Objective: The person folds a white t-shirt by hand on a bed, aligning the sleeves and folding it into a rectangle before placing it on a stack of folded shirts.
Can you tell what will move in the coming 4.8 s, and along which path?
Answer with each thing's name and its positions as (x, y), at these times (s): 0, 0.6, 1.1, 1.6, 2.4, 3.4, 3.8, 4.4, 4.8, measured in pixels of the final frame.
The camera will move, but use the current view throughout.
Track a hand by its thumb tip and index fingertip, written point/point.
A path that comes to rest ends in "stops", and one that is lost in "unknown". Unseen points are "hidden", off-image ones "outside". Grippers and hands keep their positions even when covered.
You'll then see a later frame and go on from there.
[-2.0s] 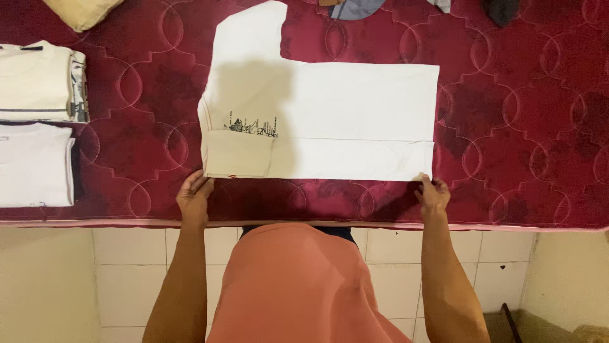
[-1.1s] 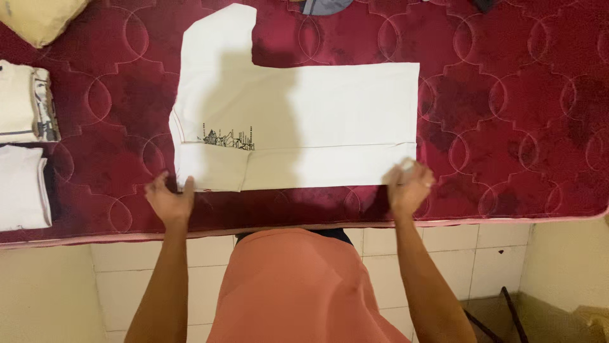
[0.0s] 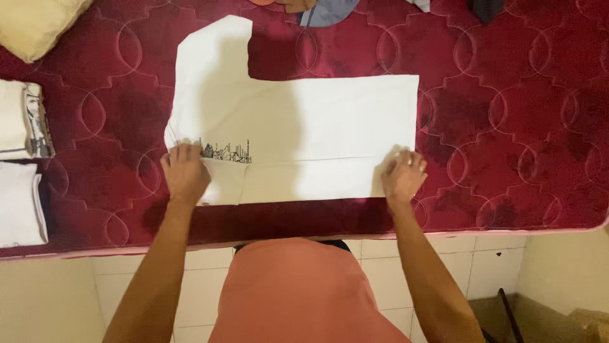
white printed t-shirt: (289, 136) (287, 140) (287, 140) (292, 135) (287, 133) (291, 148) (293, 155) (296, 154) (290, 159)
left hand: (199, 162)/(198, 143) (286, 153)/(282, 131) (211, 92)/(192, 67) (178, 93)/(174, 92) (196, 62)/(191, 62) (178, 131)/(180, 136) (204, 162)/(195, 168) (212, 169)/(200, 158) (210, 186)/(208, 177)
right hand: (395, 163)/(404, 151) (286, 143)/(286, 119) (395, 91)/(414, 77) (367, 101)/(386, 81) (400, 86)/(403, 74) (415, 118)/(418, 116) (405, 139)/(408, 132) (287, 175)/(285, 163) (231, 166)/(238, 149)

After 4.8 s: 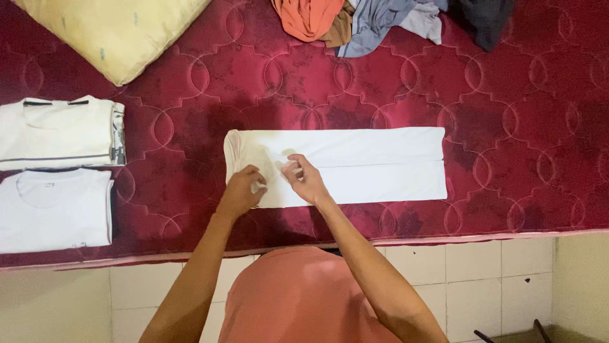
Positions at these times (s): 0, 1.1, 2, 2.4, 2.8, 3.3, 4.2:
white printed t-shirt: (336, 166) (329, 164) (328, 159) (327, 159) (326, 156) (327, 155) (331, 161)
left hand: (265, 191)/(263, 183) (242, 210)/(241, 196) (229, 139)/(229, 123) (223, 131)/(223, 126) (223, 131)/(223, 127) (227, 130)/(221, 130) (249, 187)/(248, 183)
right hand: (285, 172)/(289, 159) (292, 205)/(294, 197) (302, 182)/(310, 173) (298, 175)/(309, 162) (297, 176)/(309, 165) (295, 180)/(302, 179) (291, 187)/(289, 181)

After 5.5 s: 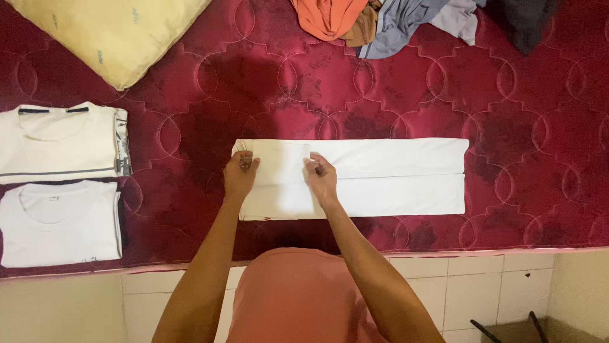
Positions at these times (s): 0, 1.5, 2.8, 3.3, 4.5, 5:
white printed t-shirt: (350, 178) (344, 178) (345, 180) (367, 179) (323, 184) (319, 183)
left hand: (258, 159)/(252, 155) (270, 184)/(247, 185) (329, 195)/(315, 172) (325, 195)/(307, 176) (269, 202)/(273, 205) (278, 172)/(272, 161)
right hand: (307, 162)/(307, 158) (456, 170)/(458, 170) (463, 168)/(462, 175) (482, 162)/(476, 163) (279, 197)/(287, 181) (358, 161)/(357, 155)

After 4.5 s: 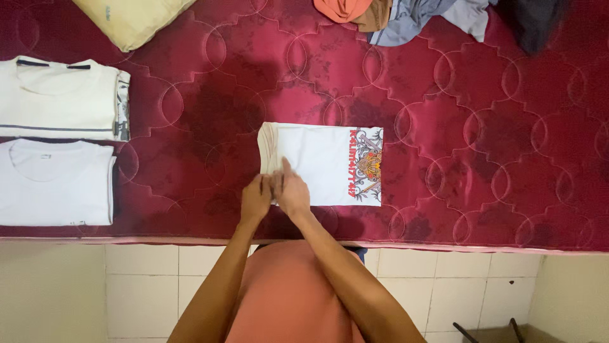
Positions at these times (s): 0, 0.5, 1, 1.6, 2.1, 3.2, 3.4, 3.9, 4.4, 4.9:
left hand: (266, 176)/(270, 181) (277, 146)/(272, 134) (284, 134)/(284, 122) (282, 123)/(279, 118) (283, 164)/(278, 168) (275, 193)/(266, 191) (304, 187)/(297, 169) (316, 180)/(307, 154) (330, 178)/(322, 152) (308, 172)/(302, 147)
right hand: (276, 171)/(286, 156) (358, 142)/(357, 136) (366, 134)/(369, 123) (371, 130)/(373, 127) (386, 168)/(387, 178) (384, 193)/(390, 192) (355, 176)/(363, 158) (337, 145)/(352, 123) (348, 161)/(354, 141) (375, 156)/(389, 150)

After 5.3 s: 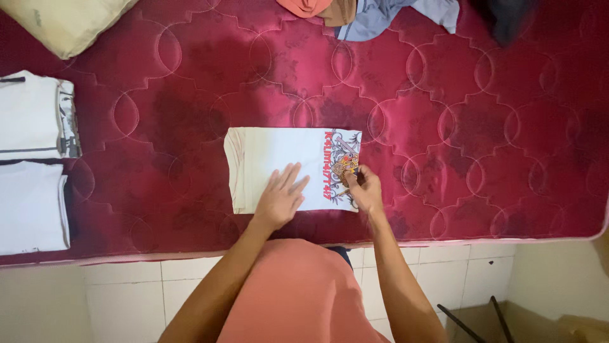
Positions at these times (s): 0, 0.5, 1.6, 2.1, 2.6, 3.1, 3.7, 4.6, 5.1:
white printed t-shirt: (293, 170) (273, 172) (265, 172) (268, 172) (258, 173) (278, 157) (290, 175) (285, 172) (283, 172)
left hand: (301, 195)/(305, 173) (262, 179)/(262, 169) (250, 170)/(244, 165) (241, 176)/(235, 163) (260, 166)/(258, 171) (255, 173)/(260, 164) (250, 183)/(245, 180) (246, 145)/(245, 138) (249, 172)/(239, 175)
right hand: (347, 173)/(347, 173) (294, 182)/(300, 173) (288, 184)/(295, 171) (283, 183)/(294, 170) (268, 211)/(264, 188) (307, 178)/(314, 161) (327, 172)/(333, 167) (324, 151)/(323, 144) (319, 177)/(323, 178)

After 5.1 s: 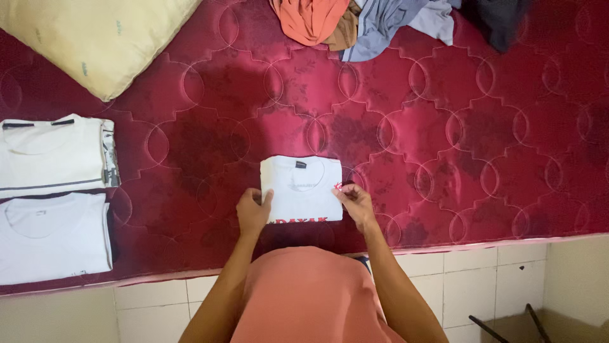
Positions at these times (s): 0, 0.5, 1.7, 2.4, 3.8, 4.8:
white printed t-shirt: (302, 190) (304, 189) (302, 203) (293, 256) outside (68, 258)
left hand: (271, 191)/(261, 194) (270, 214)/(270, 214) (273, 211)/(272, 206) (254, 252)/(265, 241) outside/(149, 333) (20, 271)/(26, 262)
right hand: (336, 192)/(340, 193) (341, 206)/(343, 210) (332, 204)/(328, 198) (333, 258)/(322, 243) outside/(209, 327) (103, 261)/(116, 245)

